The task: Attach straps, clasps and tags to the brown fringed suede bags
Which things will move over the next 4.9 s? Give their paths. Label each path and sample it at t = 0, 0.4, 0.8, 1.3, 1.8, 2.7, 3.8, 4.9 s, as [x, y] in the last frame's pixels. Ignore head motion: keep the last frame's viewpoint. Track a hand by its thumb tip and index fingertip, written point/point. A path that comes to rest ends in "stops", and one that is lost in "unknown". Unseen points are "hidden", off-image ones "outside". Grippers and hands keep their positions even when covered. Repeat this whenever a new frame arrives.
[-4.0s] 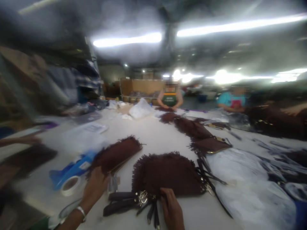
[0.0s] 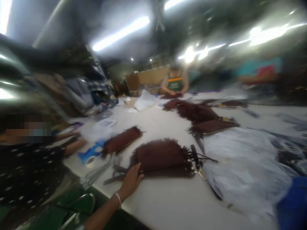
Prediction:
kraft hang tag with string: hidden hidden hidden [152, 201] [154, 201] [148, 197] [163, 176] [152, 191]
bunch of kraft hang tags: hidden outside [174, 167] [162, 166] [163, 168] [179, 178] [179, 195] outside
left hand: [142, 174]/[141, 163] [147, 170]/[146, 161] [158, 169]/[166, 163] [149, 194]/[152, 196] [147, 197]/[152, 192] [147, 189]/[147, 192] [143, 183]/[141, 184] [150, 185]/[149, 185]

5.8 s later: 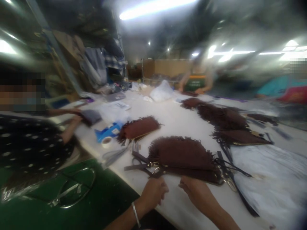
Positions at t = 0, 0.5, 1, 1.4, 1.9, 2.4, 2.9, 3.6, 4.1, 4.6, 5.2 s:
kraft hang tag with string: [185, 186] [187, 186] [181, 185] [181, 184] [182, 184] [183, 184] [182, 183] [181, 184] [180, 184] [173, 180] [166, 179]
left hand: [167, 189]/[167, 192] [162, 184]/[160, 191] [158, 176]/[160, 175] [155, 163]/[157, 164] [156, 161]/[157, 163] [158, 157]/[157, 166] [156, 166]/[159, 164] [157, 161]/[158, 166] [152, 157]/[153, 160] [152, 151]/[154, 154] [156, 161]/[156, 162]
right hand: [182, 183]/[183, 188] [164, 186]/[162, 188] [169, 164]/[168, 165] [169, 159]/[167, 161] [171, 159]/[170, 163] [167, 159]/[167, 162] [165, 160]/[164, 163] [164, 161]/[163, 164] [162, 161]/[161, 164] [158, 159]/[157, 161] [159, 158]/[158, 161]

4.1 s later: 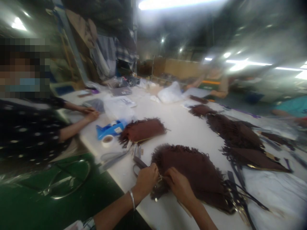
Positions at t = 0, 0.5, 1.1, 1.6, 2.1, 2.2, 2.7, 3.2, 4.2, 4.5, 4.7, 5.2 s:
kraft hang tag with string: [184, 206] [177, 200] [167, 196] [168, 196] [158, 188] [158, 189] [159, 187] [156, 176] [151, 158] stops
left hand: [157, 169]/[157, 172] [158, 163]/[160, 167] [160, 174]/[160, 175] [160, 171]/[159, 172] [161, 173]/[162, 177] [160, 175]/[163, 176] [157, 178]/[162, 169] [159, 177]/[158, 173] [150, 166]/[153, 163] [165, 186]/[166, 172] [161, 180]/[167, 171] [164, 180]/[165, 170]
right hand: [168, 177]/[166, 180] [164, 173]/[162, 175] [165, 172]/[164, 175] [165, 171]/[163, 174] [172, 181]/[169, 179] [173, 189]/[169, 183] [167, 181]/[161, 182] [162, 174]/[159, 176] [186, 188]/[183, 184] [211, 196]/[203, 183] [213, 192]/[207, 187] [219, 218]/[216, 197]

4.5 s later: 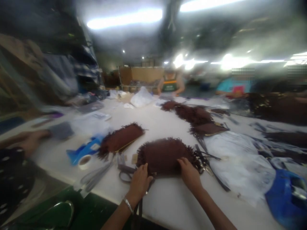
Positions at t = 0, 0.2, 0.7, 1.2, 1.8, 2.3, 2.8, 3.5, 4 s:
brown fringed suede bag: [166, 156] [166, 155] [166, 159] [168, 157] [164, 157] [169, 157] [172, 158] stops
left hand: [149, 176]/[148, 165] [146, 174]/[150, 164] [148, 173]/[149, 164] [155, 173]/[150, 160] [156, 175]/[151, 161] unknown
right hand: [185, 167]/[178, 161] [186, 164]/[182, 162] [193, 180]/[188, 166] [197, 158]/[190, 151] [191, 179]/[191, 157] [190, 181]/[195, 160] [240, 208]/[232, 195] [242, 213]/[232, 200] [241, 211]/[232, 200]

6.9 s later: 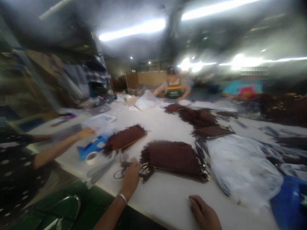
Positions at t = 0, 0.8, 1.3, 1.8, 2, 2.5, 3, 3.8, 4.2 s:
small clear plastic sleeve: hidden hidden hidden hidden hidden [263, 198] [260, 196] [269, 209] [239, 211]
right hand: [191, 202]/[188, 200] [251, 207]/[249, 195] [242, 180]/[234, 171] [232, 195]/[225, 184] [260, 217]/[249, 203] [270, 219]/[260, 215] [269, 213]/[262, 215] outside [249, 217]/[249, 226]

